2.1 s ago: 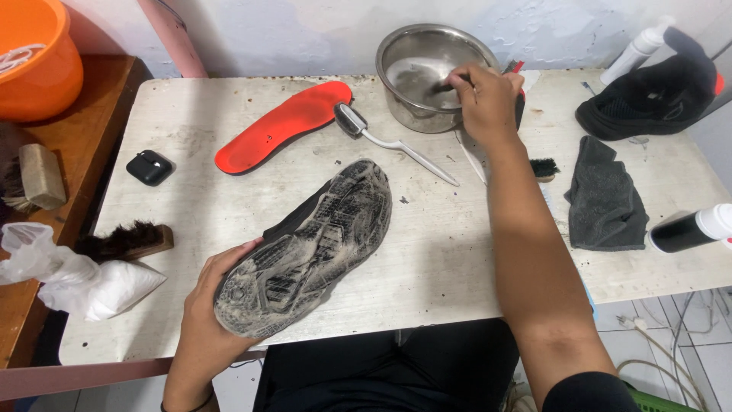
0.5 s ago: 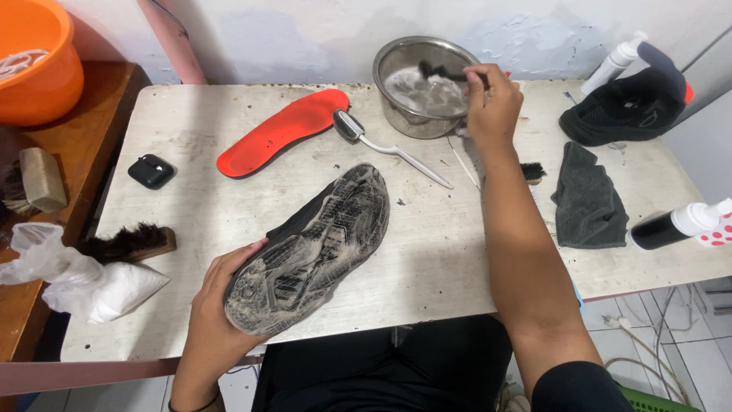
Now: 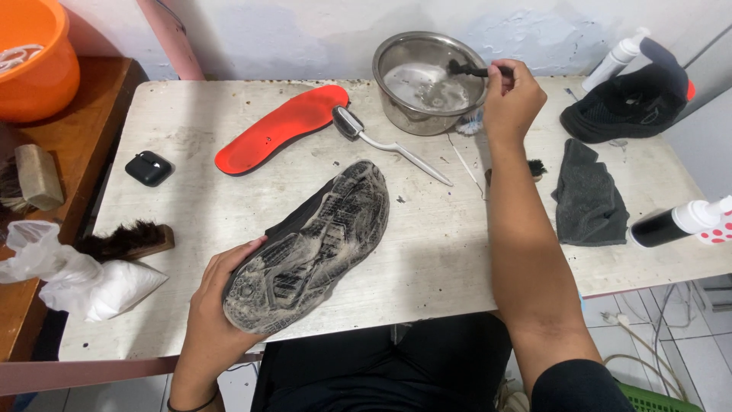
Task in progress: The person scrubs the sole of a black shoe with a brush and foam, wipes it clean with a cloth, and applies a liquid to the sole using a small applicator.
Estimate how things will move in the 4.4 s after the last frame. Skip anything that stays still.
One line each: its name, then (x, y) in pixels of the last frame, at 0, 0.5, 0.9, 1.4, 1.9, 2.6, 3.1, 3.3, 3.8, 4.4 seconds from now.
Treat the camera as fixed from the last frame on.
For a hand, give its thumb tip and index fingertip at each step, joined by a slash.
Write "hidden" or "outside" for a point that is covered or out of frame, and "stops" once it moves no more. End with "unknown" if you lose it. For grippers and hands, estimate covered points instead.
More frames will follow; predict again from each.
black shoe with patterned sole: (311, 247) (313, 244) (314, 243) (317, 243) (323, 245) (321, 231) (322, 221) (322, 237) (316, 248) (320, 253)
small black plastic brush: (480, 72) (575, 81) (560, 143) (531, 163) stops
dark grey cloth: (589, 198) (589, 198) (589, 198) (610, 185) (452, 223) (312, 284) (333, 242) (362, 230) (341, 261) (375, 231)
left hand: (288, 312)/(259, 244) (290, 310)/(262, 239) (290, 310)/(261, 237) (293, 308)/(266, 238) (304, 308)/(277, 241) (337, 304)/(293, 251) (331, 288)/(279, 233) (333, 293)/(287, 235) (319, 309)/(280, 246) (315, 306)/(281, 252)
right hand: (495, 68)/(491, 64) (601, 88)/(595, 84) (575, 138)/(598, 126) (601, 177)/(609, 159) (494, 174)/(501, 173) (331, 319)/(304, 280) (336, 287)/(311, 263) (363, 228)/(360, 206) (340, 283)/(332, 260) (359, 267)/(372, 264)

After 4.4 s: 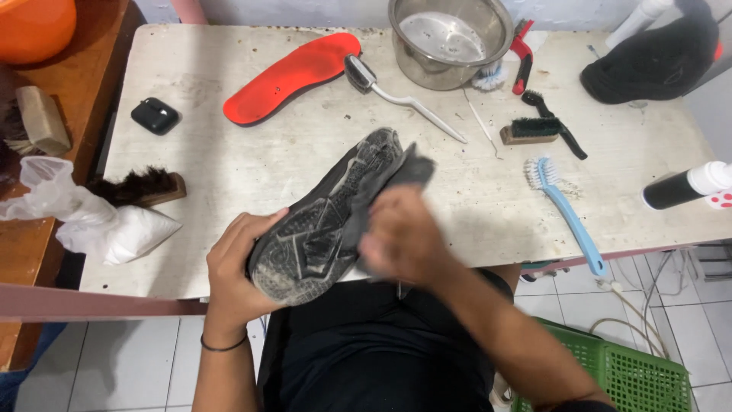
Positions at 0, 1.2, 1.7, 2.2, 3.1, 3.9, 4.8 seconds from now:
black shoe with patterned sole: (326, 217) (320, 205) (316, 211) (321, 207) (327, 207) (334, 206) (281, 204)
dark grey cloth: (387, 195) (364, 140) (353, 153) (362, 184) (403, 140) (427, 134) (434, 116)
left hand: (320, 273)/(284, 216) (304, 257)/(293, 219) (307, 256)/(293, 218) (314, 260)/(292, 220) (312, 262)/(285, 219) (289, 264)/(272, 232) (259, 272)/(213, 213)
right hand: (366, 233)/(379, 230) (382, 137)/(397, 120) (368, 193)/(362, 166) (371, 208)/(380, 199) (393, 120)/(384, 100) (423, 103)/(408, 104) (433, 103)/(408, 86)

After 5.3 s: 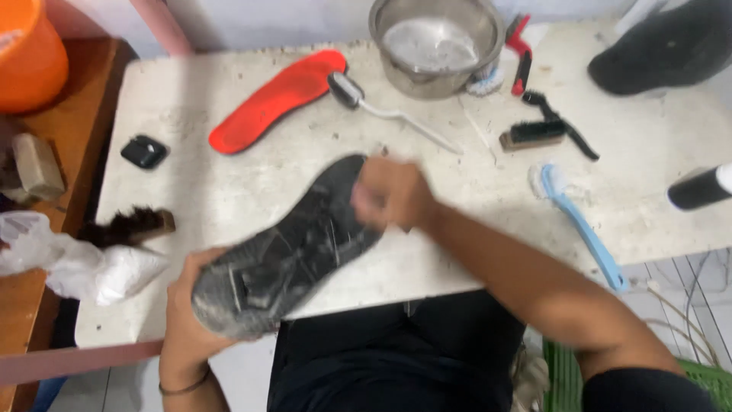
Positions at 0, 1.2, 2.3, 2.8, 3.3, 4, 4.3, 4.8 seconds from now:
black shoe with patterned sole: (288, 248) (304, 256) (296, 247) (307, 235) (293, 225) (290, 220) (295, 218) (301, 227)
dark grey cloth: hidden (408, 204) (406, 209) (415, 197) (377, 228) (360, 216) (372, 192) (349, 185)
left hand: (273, 334)/(225, 255) (279, 330)/(237, 261) (282, 326)/(233, 254) (299, 311)/(247, 243) (307, 291)/(247, 239) (302, 279)/(248, 238) (305, 280)/(256, 242) (306, 281)/(265, 248)
right hand: (359, 188)/(368, 198) (386, 177)/(400, 182) (383, 190)/(392, 191) (383, 175)/(386, 178) (346, 219)/(360, 220) (338, 202)/(351, 206) (347, 165)/(359, 172) (337, 177)/(343, 168)

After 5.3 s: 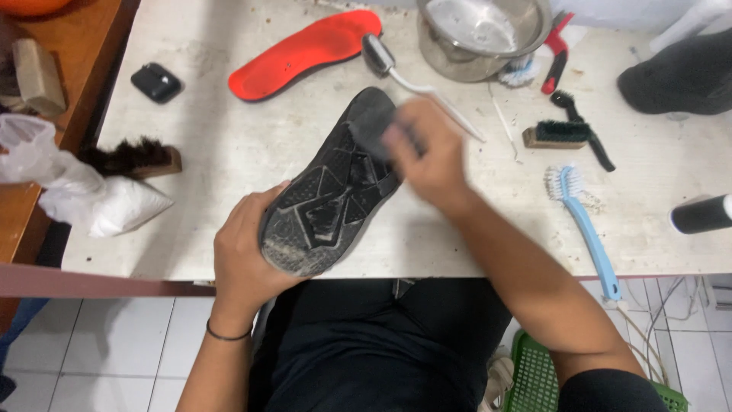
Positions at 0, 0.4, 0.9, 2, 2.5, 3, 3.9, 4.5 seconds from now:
black shoe with patterned sole: (334, 185) (331, 187) (340, 192) (339, 189) (339, 188) (364, 149) (335, 159) (339, 173)
dark grey cloth: (380, 132) (377, 157) (379, 137) (384, 145) (363, 144) (352, 207) (323, 188) (372, 191)
left hand: (338, 250)/(288, 193) (340, 256)/(290, 197) (332, 246)/(300, 205) (334, 246)/(301, 203) (336, 243)/(304, 190) (365, 218)/(343, 203) (339, 236)/(291, 181) (341, 231)/(310, 185)
right hand: (383, 140)/(388, 131) (377, 165)/(373, 161) (401, 132)/(391, 125) (400, 138)/(371, 125) (376, 147)/(352, 122) (348, 214)/(326, 195) (346, 247)/(330, 221) (359, 206)/(365, 161)

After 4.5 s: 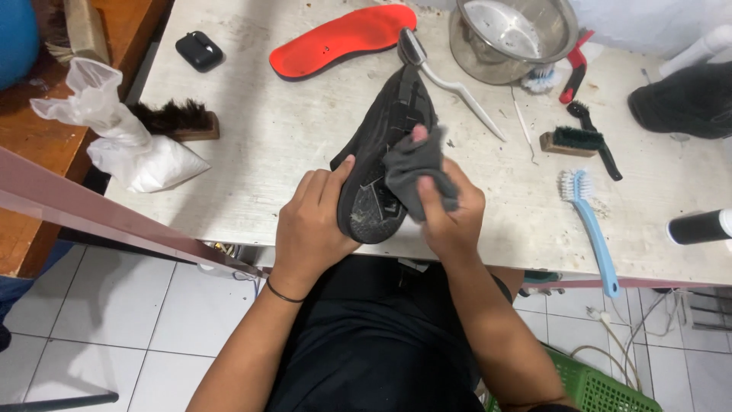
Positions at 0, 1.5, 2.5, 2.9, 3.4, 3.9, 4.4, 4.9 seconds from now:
black shoe with patterned sole: (380, 154) (394, 135) (398, 164) (402, 163) (400, 159) (391, 167) (397, 155) (396, 155)
dark grey cloth: (416, 172) (372, 197) (395, 206) (389, 223) (393, 207) (445, 162) (420, 188) (411, 209)
left hand: (374, 211)/(352, 162) (370, 209)/(343, 193) (372, 224)/(361, 171) (373, 223)/(363, 172) (374, 226)/(358, 172) (378, 223)/(358, 162) stops
right hand: (403, 185)/(413, 142) (363, 237)/(356, 203) (379, 221)/(378, 197) (381, 229)/(370, 216) (383, 212)/(368, 206) (429, 169)/(420, 160) (403, 201)/(395, 201) (391, 216)/(396, 221)

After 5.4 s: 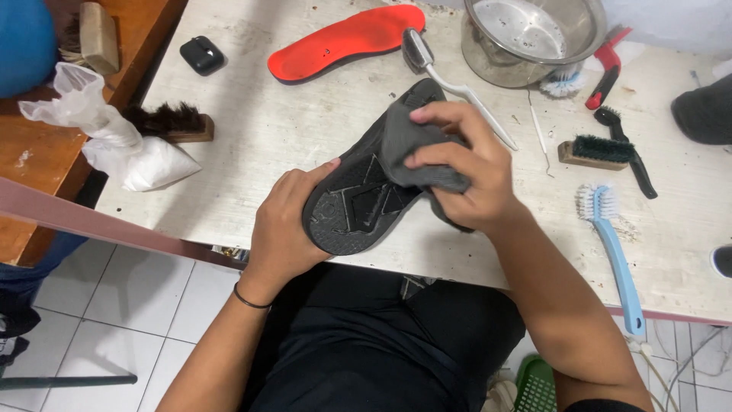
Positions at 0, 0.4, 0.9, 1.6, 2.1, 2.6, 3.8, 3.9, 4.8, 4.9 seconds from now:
black shoe with patterned sole: (368, 172) (372, 179) (387, 176) (385, 183) (380, 182) (382, 178) (381, 180) (381, 180) (382, 174) (381, 174)
dark grey cloth: (417, 154) (460, 134) (493, 193) (469, 212) (466, 170) (479, 170) (480, 189) (481, 188) (474, 194) (476, 194)
left hand: (360, 228)/(338, 165) (358, 227)/(338, 165) (360, 234)/(344, 172) (358, 237)/(345, 173) (347, 226)/(337, 178) (351, 227)/(339, 178) (350, 231)/(339, 180) (350, 230)/(339, 178) (354, 231)/(334, 171) (354, 230)/(334, 171)
right hand: (409, 164)/(405, 168) (479, 108)/(490, 94) (513, 235)/(534, 200) (459, 163)/(459, 153) (430, 189)/(419, 193) (422, 202)/(404, 201) (398, 213)/(379, 216) (399, 210)/(381, 211) (404, 206)/(400, 197) (394, 212)/(392, 202)

